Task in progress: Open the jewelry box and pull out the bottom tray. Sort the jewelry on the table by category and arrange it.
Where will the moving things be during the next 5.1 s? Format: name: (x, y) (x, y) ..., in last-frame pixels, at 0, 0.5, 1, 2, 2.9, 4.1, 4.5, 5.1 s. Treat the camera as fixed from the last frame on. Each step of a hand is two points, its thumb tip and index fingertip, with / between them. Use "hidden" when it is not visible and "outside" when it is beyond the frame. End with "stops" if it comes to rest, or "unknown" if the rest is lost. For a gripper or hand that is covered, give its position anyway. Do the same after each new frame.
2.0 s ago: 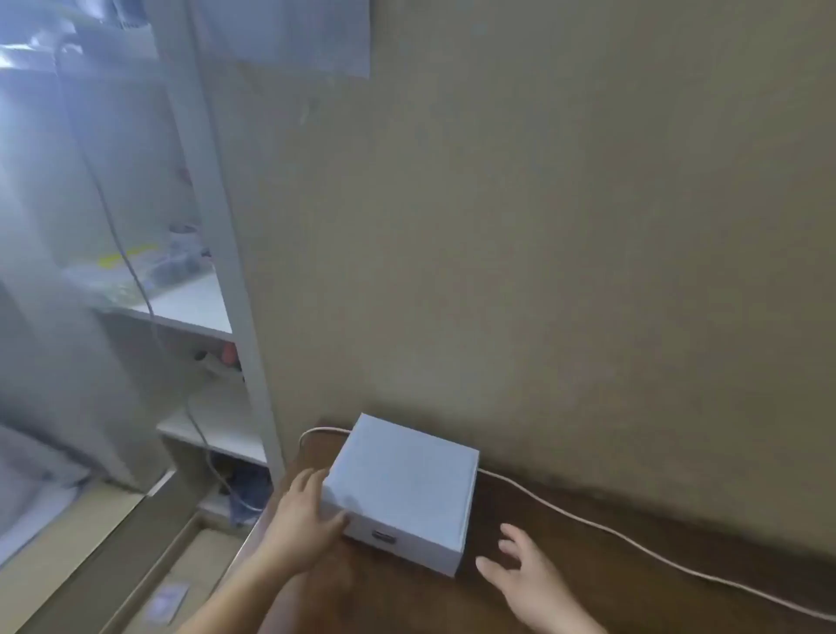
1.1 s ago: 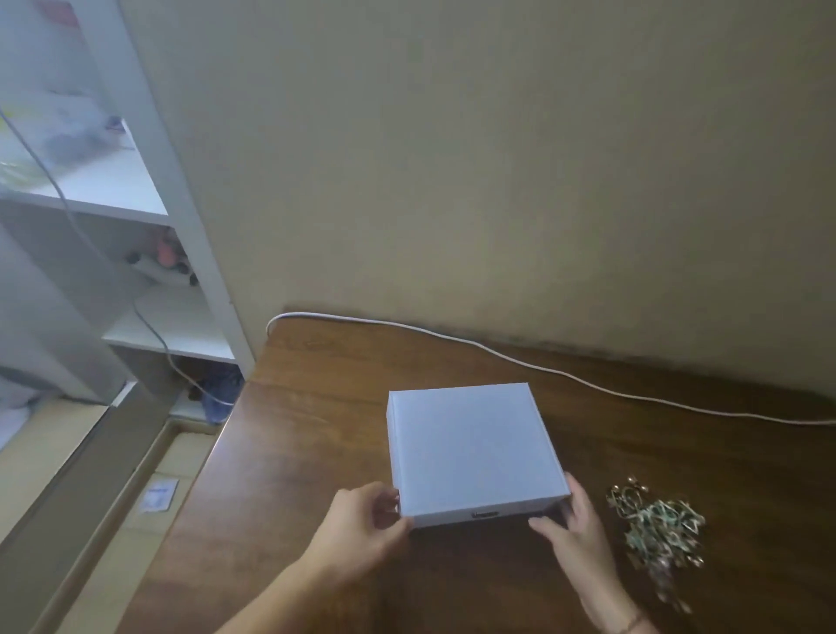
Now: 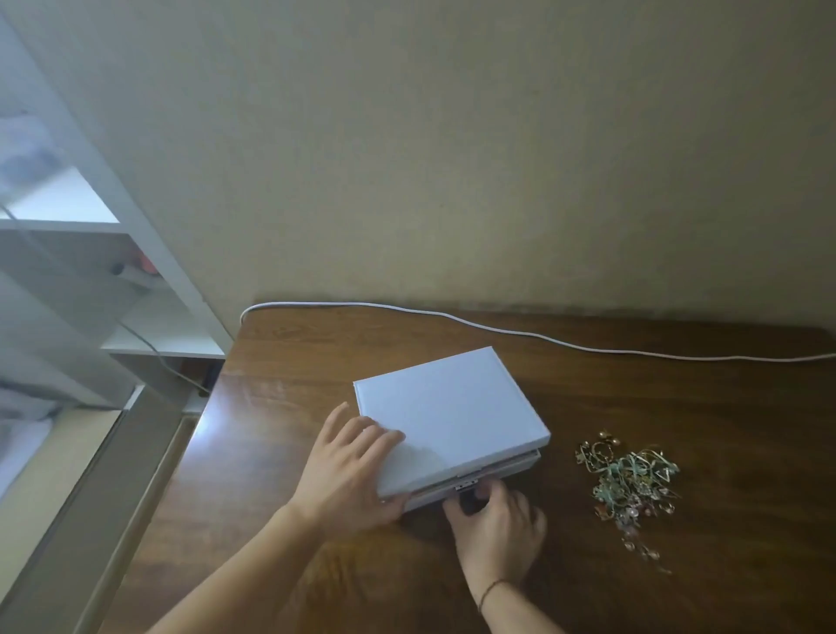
white jewelry box: (451, 425) (430, 384) (433, 375) (424, 372) (401, 356) (391, 351) stops
jewelry tray with ring rolls: hidden (445, 428) (453, 431) (469, 433) (440, 526) (421, 512) stops
left hand: (403, 489)/(396, 433) (344, 319)/(343, 310) (371, 396)/(357, 375) (386, 442)/(360, 419) (345, 403)/(327, 400) (650, 489)/(629, 437) (651, 501)/(640, 442) (623, 454)/(619, 425)
right hand: (444, 506)/(467, 504) (477, 455)/(474, 455) (395, 414)/(408, 397) (417, 400)/(425, 407) (404, 488)/(409, 473) (644, 476)/(623, 446) (644, 487)/(621, 459) (674, 446)/(651, 421)

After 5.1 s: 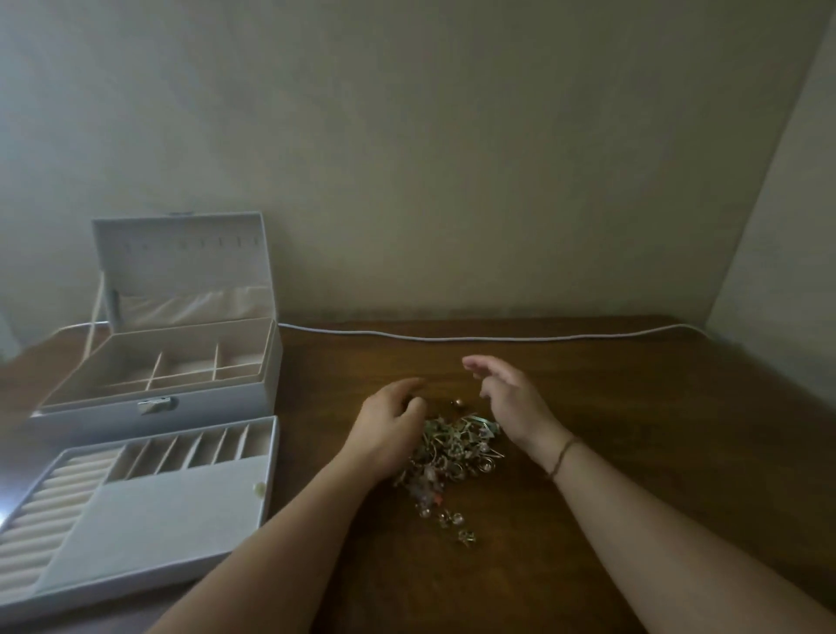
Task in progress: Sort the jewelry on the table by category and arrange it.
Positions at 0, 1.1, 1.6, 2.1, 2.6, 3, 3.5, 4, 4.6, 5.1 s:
pile of mixed jewelry: (451, 455) (451, 556) (454, 552) (445, 545) (447, 548) (455, 552) (460, 541) (458, 545) (467, 551) (465, 550)
mint ribbon bow earring: hidden hidden (444, 440) (436, 458) (449, 445) (515, 422) (365, 396) (383, 400) stops
mint ribbon bow earring: hidden hidden (472, 513) (472, 513) (472, 513) (472, 513) (472, 513) (472, 513) (494, 509) (507, 384)
left hand: (422, 397)/(427, 376) (395, 493)/(424, 461) (434, 474)/(446, 470) (411, 451)/(427, 475) (380, 435)/(413, 459) (407, 479)/(424, 486) (431, 515)/(451, 492) (425, 516)/(440, 486) (473, 545)/(473, 486) (471, 536)/(470, 481)
right hand: (481, 382)/(456, 360) (431, 506)/(433, 506) (437, 415)/(427, 411) (417, 468)/(412, 443) (444, 439)/(441, 439) (504, 385)/(491, 392) (355, 391)/(345, 388) (421, 382)/(408, 376) (507, 528)/(513, 535) (520, 320)/(522, 347)

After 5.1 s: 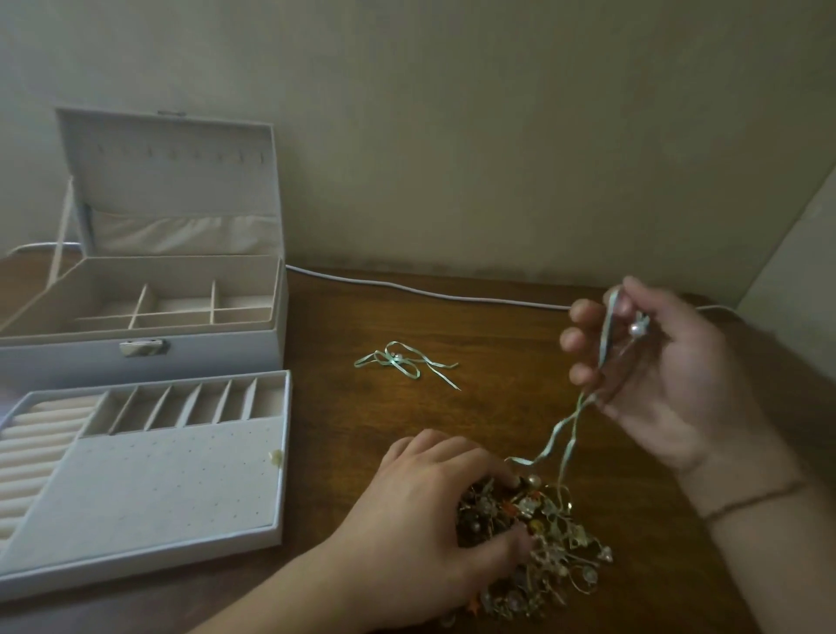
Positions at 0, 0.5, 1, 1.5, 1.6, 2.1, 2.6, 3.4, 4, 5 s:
pile of mixed jewelry: (529, 546) (528, 531) (522, 537) (502, 553) (501, 553) (511, 579) (518, 575) stops
mint ribbon bow earring: (604, 359) (414, 281) (381, 353) (392, 353) stops
twisted gold hoop earring: hidden hidden hidden hidden hidden hidden (512, 510) (526, 371) stops
twisted gold hoop earring: hidden hidden hidden (470, 538) (470, 538) (470, 538) (478, 518) (476, 513) (472, 523) (475, 521)
left hand: (548, 536)/(532, 466) (537, 549)/(537, 477) (529, 554)/(527, 464) (440, 474)/(471, 469) (447, 482)/(475, 472) (476, 525)/(468, 508) (472, 500)/(470, 489) (477, 493)/(476, 482) (467, 502)/(473, 488) (478, 503)/(483, 482)
right hand: (621, 282)/(629, 316) (422, 189)/(423, 208) (387, 366)/(380, 353) (494, 483)/(477, 480) (488, 486)/(459, 470) (493, 487)/(467, 465) (510, 494)/(507, 490) (529, 357)/(531, 354) (481, 512)/(479, 502) (541, 346)/(529, 340)

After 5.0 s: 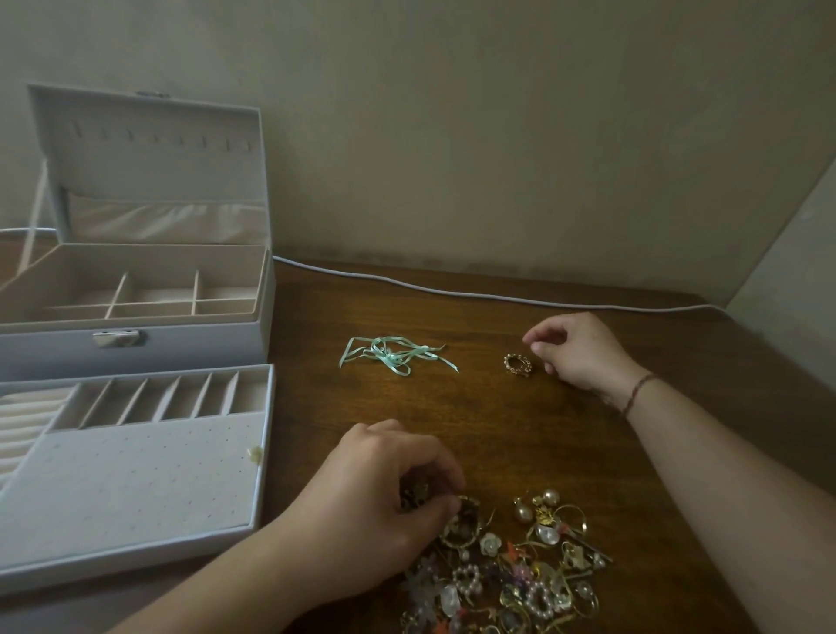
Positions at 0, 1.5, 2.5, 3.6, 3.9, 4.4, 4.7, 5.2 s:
twisted gold hoop earring: (517, 366) (517, 366) (471, 354) stops
twisted gold hoop earring: (460, 523) (527, 362) (471, 350) stops
studded gold hoop earring: (478, 506) (478, 506) (478, 506) (561, 379) (538, 360) (526, 362) stops
left hand: (464, 504)/(469, 482) (464, 472)/(467, 463) (459, 480)/(464, 461) (425, 486)/(462, 471) (432, 493)/(465, 478) (428, 494)/(460, 474) (411, 472)/(451, 457) (386, 450)/(438, 444)
right hand: (532, 344)/(520, 337) (533, 359)/(524, 349) (457, 357)/(461, 331) (568, 375)/(564, 369) (542, 360)/(536, 355) (535, 441)/(520, 433) (564, 606)/(529, 575) (566, 597)/(555, 572)

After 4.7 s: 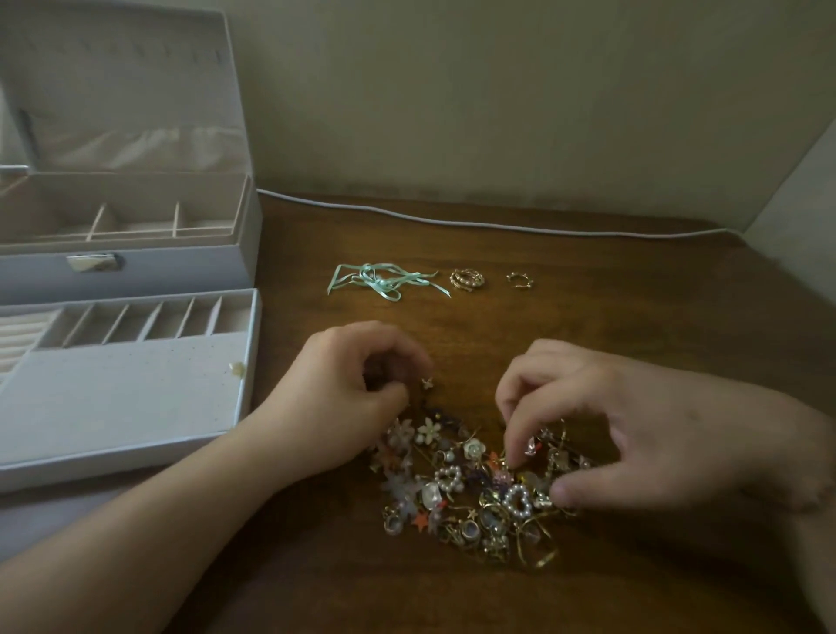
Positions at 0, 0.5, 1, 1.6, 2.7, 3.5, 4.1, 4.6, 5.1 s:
pile of mixed jewelry: (477, 484) (474, 474) (488, 487) (498, 474) (493, 469) stops
studded gold hoop earring: hidden hidden hidden hidden hidden (329, 389) (420, 389) (532, 274) (519, 281)
left hand: (396, 386)/(435, 369) (371, 366)/(421, 355) (426, 405)/(443, 398) (393, 427)/(449, 417) (390, 360)/(411, 344) (372, 329)/(387, 330) (415, 381)/(447, 318) (422, 395)/(441, 373) (371, 358)/(412, 358)
right hand: (542, 499)/(508, 471) (543, 489)/(534, 469) (533, 485)/(478, 438) (563, 427)/(547, 419) (579, 402)/(548, 401) (532, 414)/(488, 399) (428, 405)/(419, 357) (537, 274)/(538, 268) (503, 258)/(504, 268)

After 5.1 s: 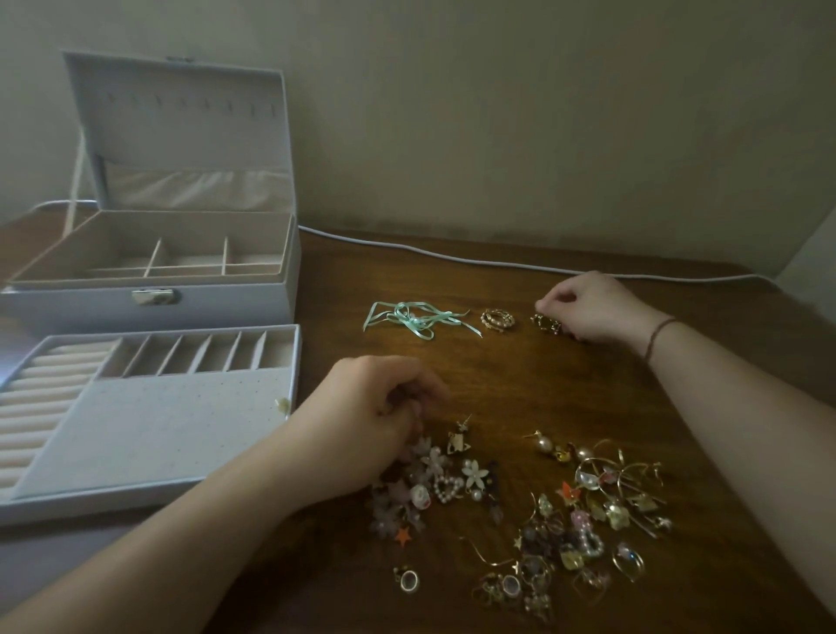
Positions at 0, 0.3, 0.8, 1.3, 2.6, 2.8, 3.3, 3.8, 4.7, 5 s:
studded gold hoop earring: (550, 323) (542, 341) stops
pale flower cluster earring: (428, 457) (428, 457) (419, 463) (473, 381) (597, 341) (608, 338) stops
pale flower cluster earring: (388, 510) (388, 510) (388, 510) (388, 510) (388, 510) (388, 510) (368, 527) (631, 295) (612, 332) (614, 334)
left hand: (409, 398)/(451, 401) (395, 369)/(433, 356) (386, 330)/(406, 324) (426, 353)/(456, 370) (413, 340)/(436, 339) (383, 317)/(399, 309) (372, 314)/(388, 306) (392, 330)/(409, 321) (399, 336)/(419, 330) (403, 338)/(421, 336)
right hand: (534, 300)/(534, 309) (523, 311)/(523, 318) (404, 441)/(391, 432) (474, 353)/(465, 351) (582, 318)/(595, 303) (410, 458)/(407, 453) (336, 511)/(355, 497) (626, 280)/(620, 291) (627, 323)/(601, 319) (642, 341)/(604, 317)

